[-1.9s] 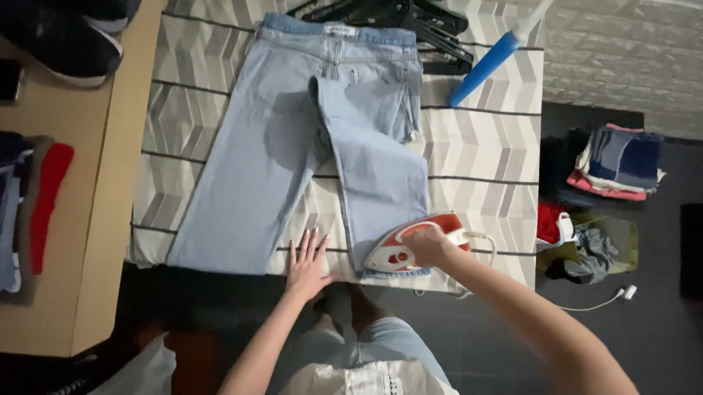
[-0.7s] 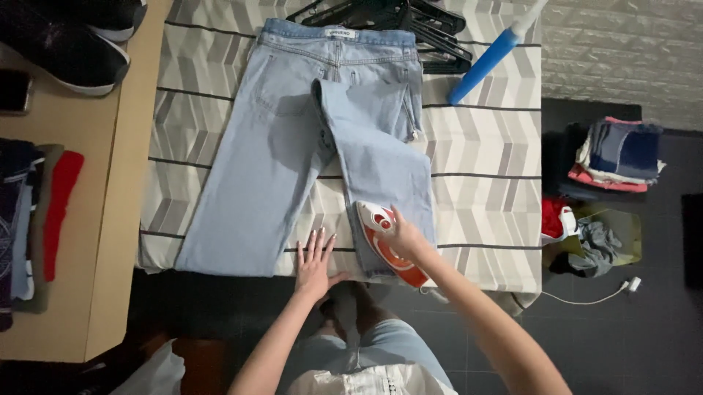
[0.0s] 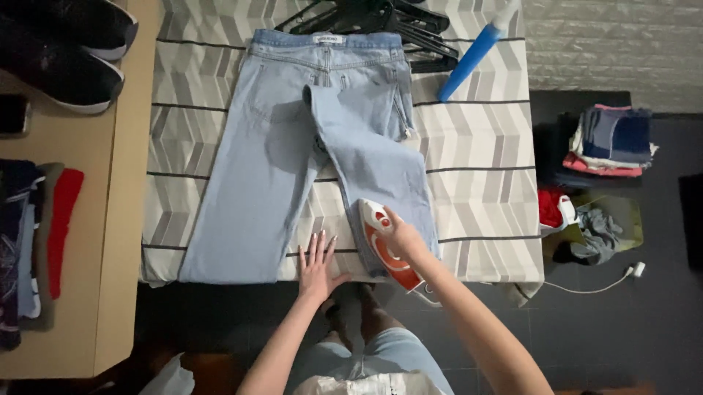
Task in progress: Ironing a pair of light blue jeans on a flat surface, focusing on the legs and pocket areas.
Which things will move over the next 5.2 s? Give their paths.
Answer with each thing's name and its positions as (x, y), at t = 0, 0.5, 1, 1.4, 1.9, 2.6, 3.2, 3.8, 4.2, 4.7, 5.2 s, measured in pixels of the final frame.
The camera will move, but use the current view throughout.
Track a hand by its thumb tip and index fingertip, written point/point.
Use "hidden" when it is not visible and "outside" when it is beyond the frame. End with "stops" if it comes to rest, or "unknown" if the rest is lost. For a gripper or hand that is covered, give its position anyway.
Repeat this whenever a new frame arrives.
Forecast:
orange and white iron: (389, 244) (408, 236) (407, 238) (407, 226) (400, 233) (432, 212) (428, 234) (427, 224) (458, 198) (486, 187) (480, 210)
left hand: (353, 274)/(335, 238) (353, 274)/(335, 237) (354, 273)/(335, 236) (352, 274)/(334, 237) (372, 262)/(355, 232) (377, 267)/(363, 235) (371, 283)/(354, 245) (361, 283)/(355, 252) (349, 285)/(349, 260) (337, 282)/(340, 268) (289, 280)/(291, 273)
right hand: (372, 232)/(382, 206) (393, 221)/(407, 201) (391, 228)/(402, 202) (403, 210)/(423, 197) (381, 226)/(390, 200) (418, 202)/(426, 179) (423, 258)/(396, 234) (410, 235)/(398, 205) (460, 198)/(470, 174) (481, 200)/(514, 190) (477, 222)/(504, 233)

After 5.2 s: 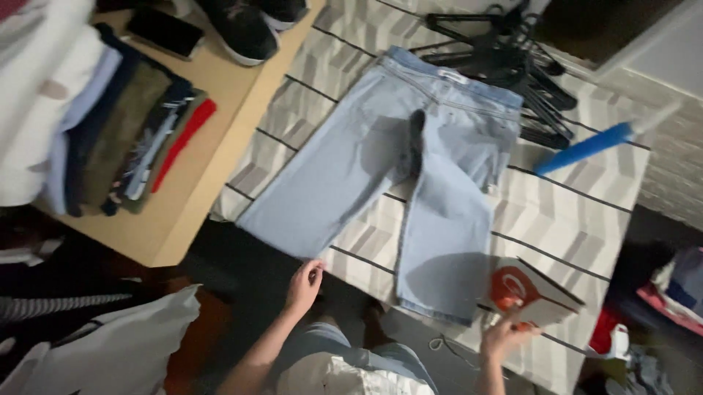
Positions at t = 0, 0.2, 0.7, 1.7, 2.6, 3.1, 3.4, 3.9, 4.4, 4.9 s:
light blue jeans: (398, 173) (398, 173) (398, 173) (375, 178) (362, 184) (373, 179) (381, 172) (396, 167) (404, 160) (395, 161)
left hand: (320, 270)/(324, 265) (290, 258)/(290, 250) (245, 242)/(238, 224) (233, 229)/(233, 228) (224, 181)/(229, 171) (233, 162)/(242, 151) (244, 164)/(238, 170) (345, 125)/(328, 132) (349, 85)/(341, 87) (382, 55)/(383, 22)
right hand: (520, 305)/(543, 329) (514, 325)/(538, 340) (330, 275)/(338, 267) (277, 267)/(296, 267) (319, 231)/(314, 227) (367, 205)/(343, 207) (364, 179)/(357, 182) (414, 140)/(397, 139) (420, 144)/(430, 131) (412, 143)/(419, 141)

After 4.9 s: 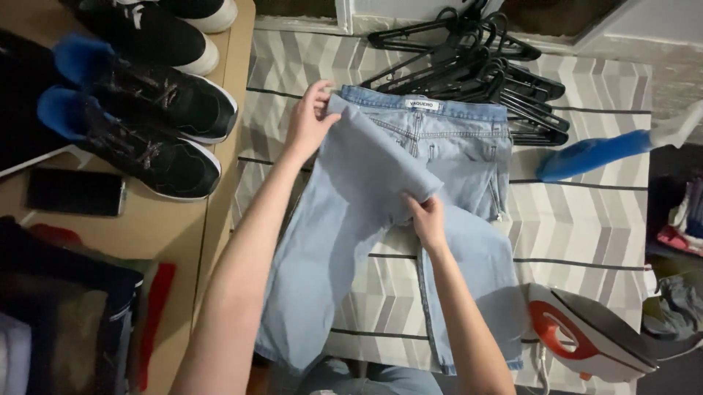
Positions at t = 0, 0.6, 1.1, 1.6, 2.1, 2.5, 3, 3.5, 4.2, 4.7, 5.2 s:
orange and white iron: (585, 334) (585, 334) (585, 334) (585, 334) (585, 334) (585, 334) (585, 334) (585, 334) (585, 334) (576, 329) (510, 373)
left hand: (340, 118)/(329, 84) (281, 275)/(254, 277) (268, 342)/(278, 337) (292, 350)/(287, 345) (299, 367)/(290, 357) (290, 382)/(285, 394) (247, 354)/(252, 352) (289, 341)/(275, 336) (356, 302)/(353, 276) (357, 309)/(353, 279) (349, 335)/(348, 307)
right hand: (404, 195)/(410, 186) (378, 210)/(388, 196) (385, 201)/(389, 195) (397, 204)/(403, 193) (396, 209)/(404, 200) (391, 232)/(391, 225) (370, 259)/(375, 249) (316, 247)/(321, 217) (471, 335)/(480, 323) (560, 338)/(571, 336) (516, 377)/(519, 370)

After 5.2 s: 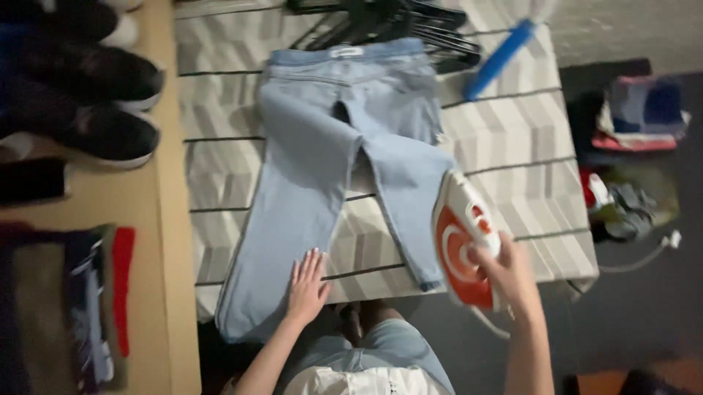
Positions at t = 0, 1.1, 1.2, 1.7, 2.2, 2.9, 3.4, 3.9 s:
orange and white iron: (465, 244) (297, 184) (298, 196) (292, 201) (307, 196) (286, 240) (292, 233) (268, 246)
left hand: (330, 282)/(323, 255) (291, 269)/(271, 251) (292, 269)/(271, 251) (293, 270)/(272, 251) (287, 268)/(263, 256) (260, 331)/(242, 327) (250, 321)/(254, 321) (250, 321)/(255, 327)
right hand: (473, 249)/(476, 247) (287, 176)/(287, 149) (286, 192)/(286, 166) (282, 197)/(280, 173) (298, 197)/(294, 172) (273, 239)/(271, 214) (284, 240)/(280, 216) (282, 256)/(247, 247)

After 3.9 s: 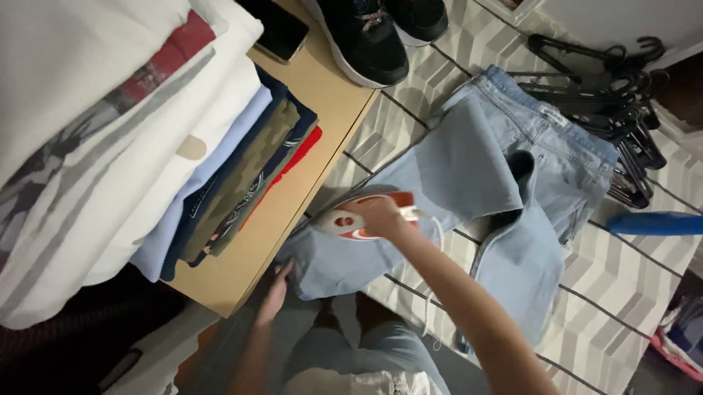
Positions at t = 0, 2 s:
orange and white iron: (365, 217) (403, 206)
left hand: (294, 260)/(291, 267) (296, 294)/(322, 298)
right hand: (362, 231)/(343, 203) (405, 205)/(387, 187)

